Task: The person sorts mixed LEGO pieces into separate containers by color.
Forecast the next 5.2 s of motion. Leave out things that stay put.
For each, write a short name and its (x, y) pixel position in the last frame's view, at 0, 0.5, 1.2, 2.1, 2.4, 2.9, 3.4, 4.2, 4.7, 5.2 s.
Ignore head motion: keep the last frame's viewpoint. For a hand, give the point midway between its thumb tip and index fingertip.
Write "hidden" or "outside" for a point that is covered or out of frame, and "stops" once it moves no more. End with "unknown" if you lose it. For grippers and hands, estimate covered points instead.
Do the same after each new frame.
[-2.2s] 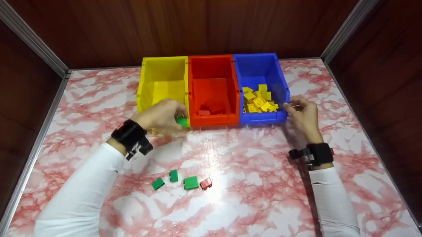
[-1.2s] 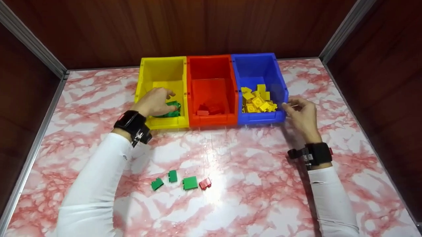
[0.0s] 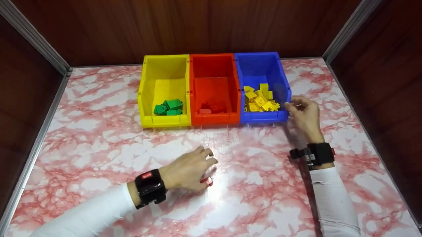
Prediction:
small red LEGO brick: (207, 182) (212, 168) (219, 148) hidden hidden hidden hidden hidden hidden hidden
square green LEGO brick: (191, 181) (191, 181) (191, 181) (191, 181) (191, 181) (191, 181) (191, 181) (196, 185) (197, 177) (182, 130)
left hand: (216, 172) (212, 184) (225, 152) (233, 103) (235, 105) (236, 105) (221, 128) (201, 183) (201, 178) (192, 134)

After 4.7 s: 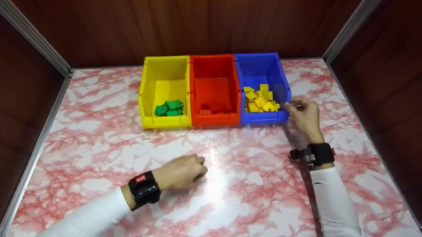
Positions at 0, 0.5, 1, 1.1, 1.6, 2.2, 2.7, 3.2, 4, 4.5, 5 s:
square green LEGO brick: (197, 178) (183, 131) (177, 101) (178, 100) (180, 103) (173, 104) stops
small green LEGO brick: (175, 175) (175, 175) (175, 175) (175, 175) (175, 175) (175, 175) (175, 175) (175, 175) (178, 160) (171, 116) (177, 105)
left hand: (201, 178) (192, 134) (186, 103) (186, 100) (188, 103) (185, 104) (186, 137) (185, 174) (187, 166) (183, 122) (187, 108)

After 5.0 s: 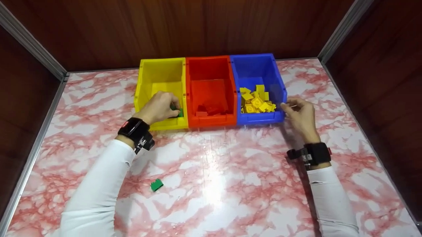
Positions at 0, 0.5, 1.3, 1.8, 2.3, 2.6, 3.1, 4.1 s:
small green LEGO brick: (156, 185) (156, 185) (156, 185) (156, 185) (158, 185) (159, 184) (161, 152) (166, 106)
left hand: (184, 110) (187, 111) (179, 125) (171, 157) (165, 184) (166, 185) (171, 154) (176, 105)

